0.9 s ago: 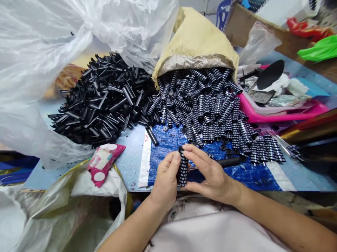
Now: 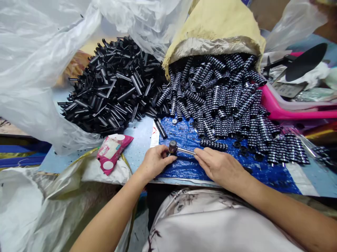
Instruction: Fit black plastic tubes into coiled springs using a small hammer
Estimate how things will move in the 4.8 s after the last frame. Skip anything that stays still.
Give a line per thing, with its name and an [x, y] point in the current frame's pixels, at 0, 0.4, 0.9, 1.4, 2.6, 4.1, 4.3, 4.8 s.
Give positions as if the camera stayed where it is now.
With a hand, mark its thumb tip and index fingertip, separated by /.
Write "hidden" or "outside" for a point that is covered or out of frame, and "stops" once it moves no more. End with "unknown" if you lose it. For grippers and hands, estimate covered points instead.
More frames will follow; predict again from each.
small hammer: [199, 155] [193, 174] [225, 167] [225, 167] [225, 167] [215, 169] [220, 166] [203, 145]
black plastic tube: [160, 129] [160, 129] [160, 129] [145, 122] [190, 146] [172, 147] [174, 147] [176, 144]
black and silver coiled spring: hidden hidden hidden [199, 119] [203, 155] hidden hidden hidden
left hand: [176, 157]/[172, 156] [177, 157]/[169, 154] [150, 136]/[145, 146] [147, 127]/[147, 124] [187, 142]/[194, 152] [178, 152]/[172, 152] [179, 150]/[172, 152] [180, 152]/[171, 150]
right hand: [199, 157]/[194, 151] [190, 175]/[184, 170] [208, 137]/[208, 131] [197, 125]/[200, 115] [197, 173]/[208, 136] [205, 176]/[204, 169] [212, 166]/[208, 163] [198, 149]/[191, 144]

